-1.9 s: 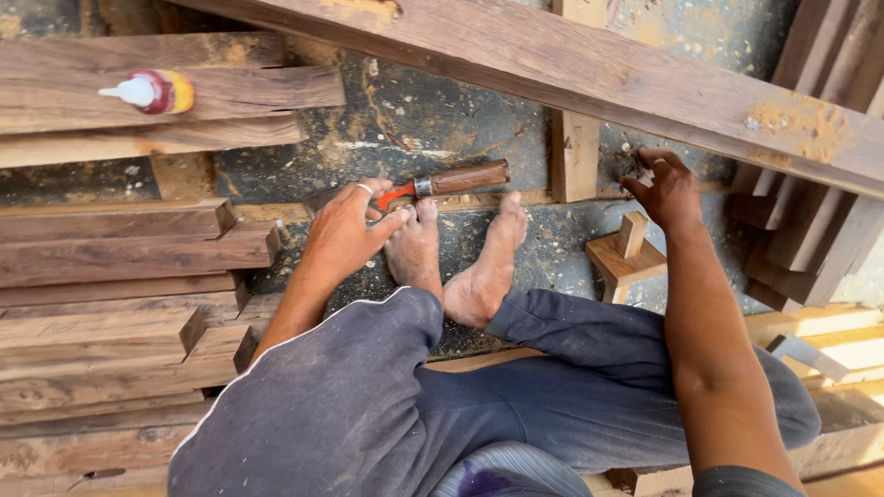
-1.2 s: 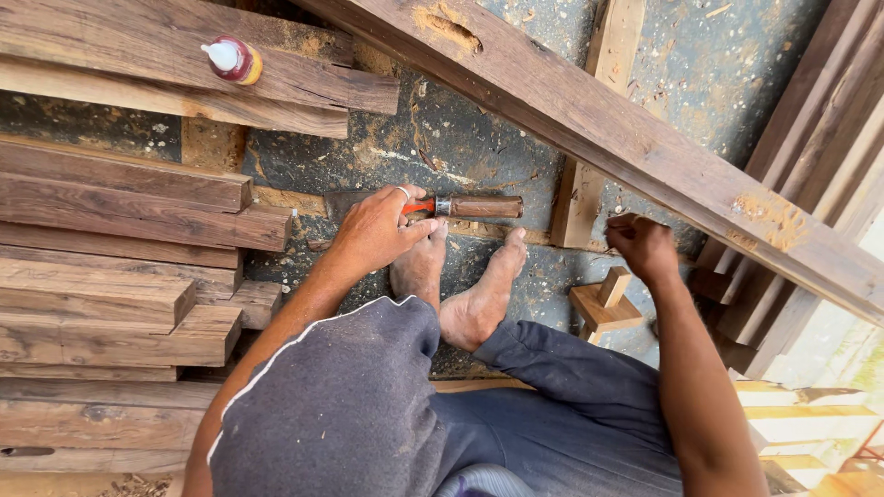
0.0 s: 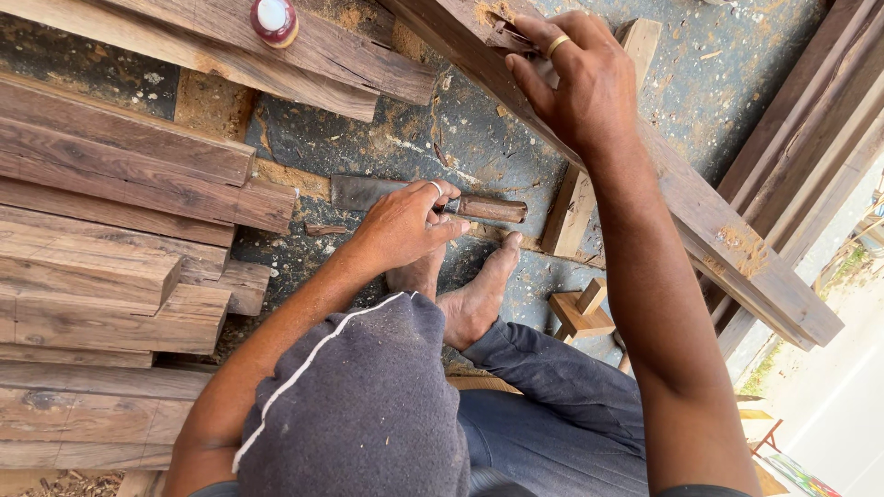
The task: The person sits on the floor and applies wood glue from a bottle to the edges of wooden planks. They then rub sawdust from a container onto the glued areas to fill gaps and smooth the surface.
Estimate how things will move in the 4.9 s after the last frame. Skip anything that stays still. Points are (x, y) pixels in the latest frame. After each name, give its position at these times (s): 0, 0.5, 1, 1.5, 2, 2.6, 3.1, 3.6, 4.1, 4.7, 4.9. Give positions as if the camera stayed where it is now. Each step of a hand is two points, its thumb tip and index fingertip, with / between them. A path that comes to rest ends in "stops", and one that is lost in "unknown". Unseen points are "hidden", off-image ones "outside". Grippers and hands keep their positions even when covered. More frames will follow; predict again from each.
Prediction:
long dark wood sliver: (511, 30) (512, 15) (538, 32) (609, 27) (626, 20) (632, 8) (622, 16) (632, 13) (633, 33) (635, 54) (635, 54)
left hand: (467, 229)/(454, 192) (470, 228)/(455, 194) (474, 223)/(460, 187) (536, 69)/(550, 26) (543, 63)/(544, 8) (532, 65)/outside (532, 68)/(545, 4) (530, 80)/outside (517, 91)/(564, 18) (523, 105)/(543, 6) (513, 104)/(538, 13)
right hand: (522, 61)/(527, 30) (528, 24)/(531, 14) (573, 61)/(570, 65) (579, 58)/(586, 49) (579, 53)/(581, 42) (573, 32)/(580, 27) (569, 24)/(577, 30) unknown

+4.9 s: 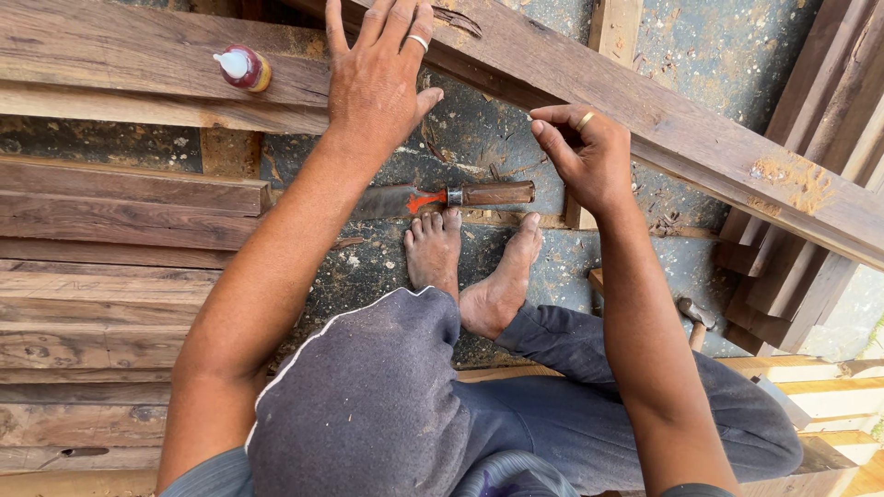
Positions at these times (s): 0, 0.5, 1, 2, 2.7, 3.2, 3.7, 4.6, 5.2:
maroon and yellow glue bottle with white nozzle: (243, 68) (243, 68) (243, 68) (243, 68) (243, 68) (243, 68) (357, 97) (341, 84) (345, 67)
pinch of sawdust: hidden hidden hidden hidden hidden (555, 45) (545, 66) (545, 77) (543, 81)
left hand: (440, 97)/(425, 1) (413, 108)/(400, 59) (427, 56)/(390, 9) outside (436, 199)/(427, 174) (266, 130)/(179, 98) (369, 133)/(343, 91) (392, 108)/(357, 72) (398, 92)/(370, 54)
right hand: (537, 126)/(540, 115) (597, 97)/(599, 99) (559, 146)/(559, 148) (475, 235)/(458, 227) (434, 232)/(415, 221) (568, 53)/(567, 41) (553, 71)/(549, 57) (548, 82)/(544, 73) (546, 84)/(544, 83)

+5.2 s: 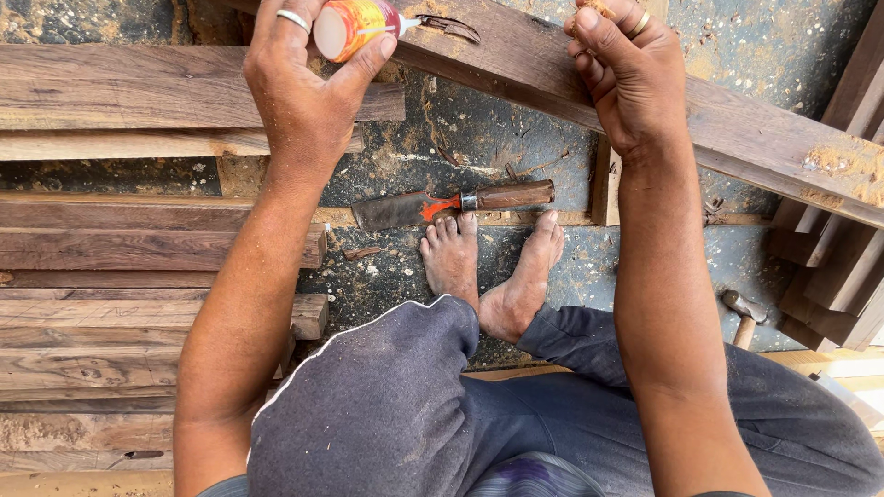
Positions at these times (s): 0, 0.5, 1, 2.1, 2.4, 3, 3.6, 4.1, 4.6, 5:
maroon and yellow glue bottle with white nozzle: (359, 25) (380, 29) (391, 32) (359, 33) (387, 36) (379, 35) (325, 31) (222, 60) (89, 207) (96, 208)
pinch of sawdust: (586, 14) (579, 15) (575, 16) (571, 23) (571, 21) (573, 14) outside outside (409, 61) (358, 72)
left hand: (386, 44)/outside (411, 43)/(366, 13) (422, 50)/(382, 10) (389, 37)/(348, 26) (421, 44)/(380, 18) (422, 35)/(378, 22) (380, 12)/(347, 20) (267, 38)/(256, 11) (131, 185)/(143, 153) (133, 195)/(146, 161)
right hand: (589, 18)/(588, 17) (585, 15)/(585, 16) (583, 15)/(585, 18) (584, 20)/(587, 25) (585, 18)/(587, 23) (589, 10)/(592, 14) (595, 0)/outside (564, 0)/outside (425, 63)/(428, 36) (381, 57)/(382, 36)

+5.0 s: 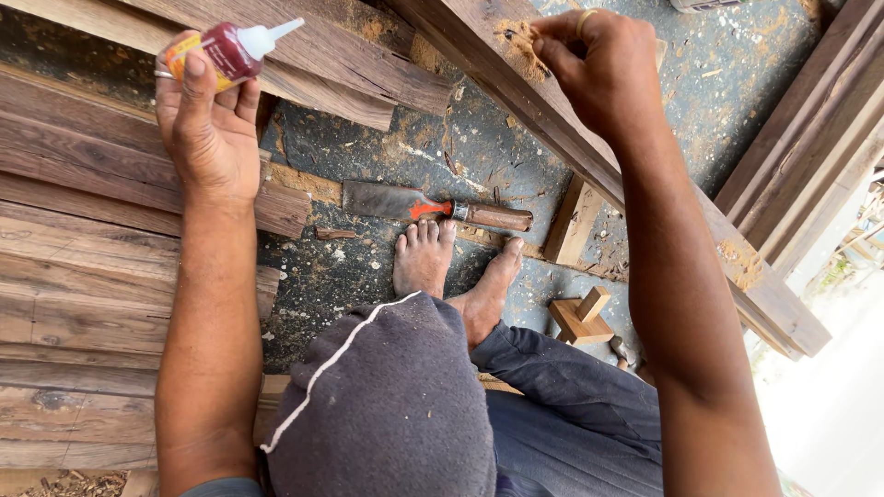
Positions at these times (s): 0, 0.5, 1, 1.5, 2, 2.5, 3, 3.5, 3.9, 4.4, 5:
maroon and yellow glue bottle with white nozzle: (221, 55) (237, 60) (249, 60) (254, 58) (257, 59) (258, 58) (255, 52) (263, 54) (268, 52) stops
pinch of sawdust: (524, 41) (517, 50) (533, 46) (533, 46) (533, 46) (523, 43) (506, 31) (539, 43) (530, 41) (535, 36) (534, 45)
left hand: (193, 67)/(189, 37) (206, 73)/(204, 39) (212, 74)/(220, 37) (217, 73)/(221, 35) (219, 71)/(227, 41) (222, 67)/(226, 31) (223, 60)/(226, 28) (229, 60)/(233, 28) (233, 57)/(237, 28) (234, 57)/(236, 27) (240, 55)/(250, 31)
right hand: (537, 39)/(539, 25) (534, 38)/(537, 24) (570, 52)/(573, 42) (564, 62)/(563, 48) (572, 59)/(570, 43) (497, 89)/(540, 30) (448, 71)/(489, 12) (477, 88)/(524, 34) (510, 72)/(556, 32) (474, 84)/(512, 33) (514, 76)/(555, 38)

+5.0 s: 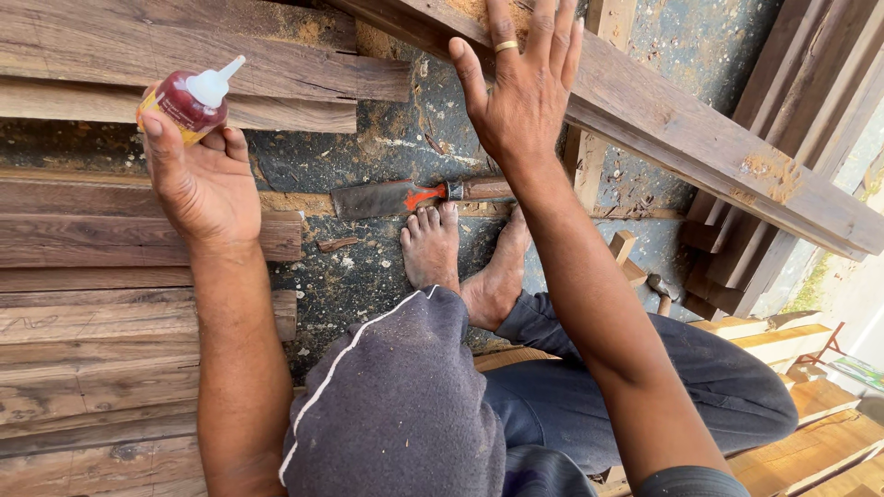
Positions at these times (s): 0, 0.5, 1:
pinch of sawdust: (477, 11) (508, 20) (482, 7)
right hand: (462, 53)/outside (449, 97)/(501, 37) (424, 40)/outside

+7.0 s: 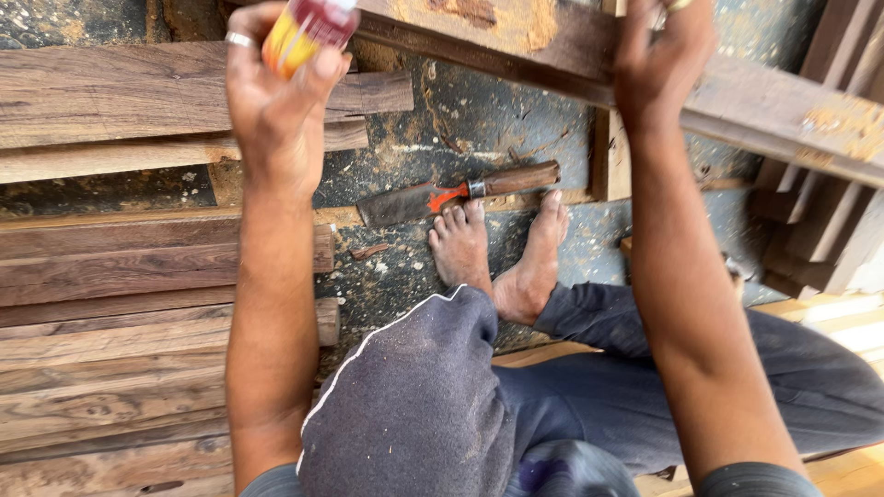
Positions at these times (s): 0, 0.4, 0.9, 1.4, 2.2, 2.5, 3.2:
maroon and yellow glue bottle with white nozzle: (312, 28) (124, 83) (94, 57) (94, 70) (85, 76) (91, 77) (91, 70)
left hand: (331, 59)/(291, 14) (161, 104)/(104, 79) (134, 80)/(85, 61) (134, 98)/(87, 73) (120, 93)/(78, 79) (127, 94)/(79, 71) (132, 90)/(85, 65)
right hand: outside/(639, 1) (532, 31)/outside (537, 13)/(529, 5) outside outside outside (519, 79)/(514, 50)

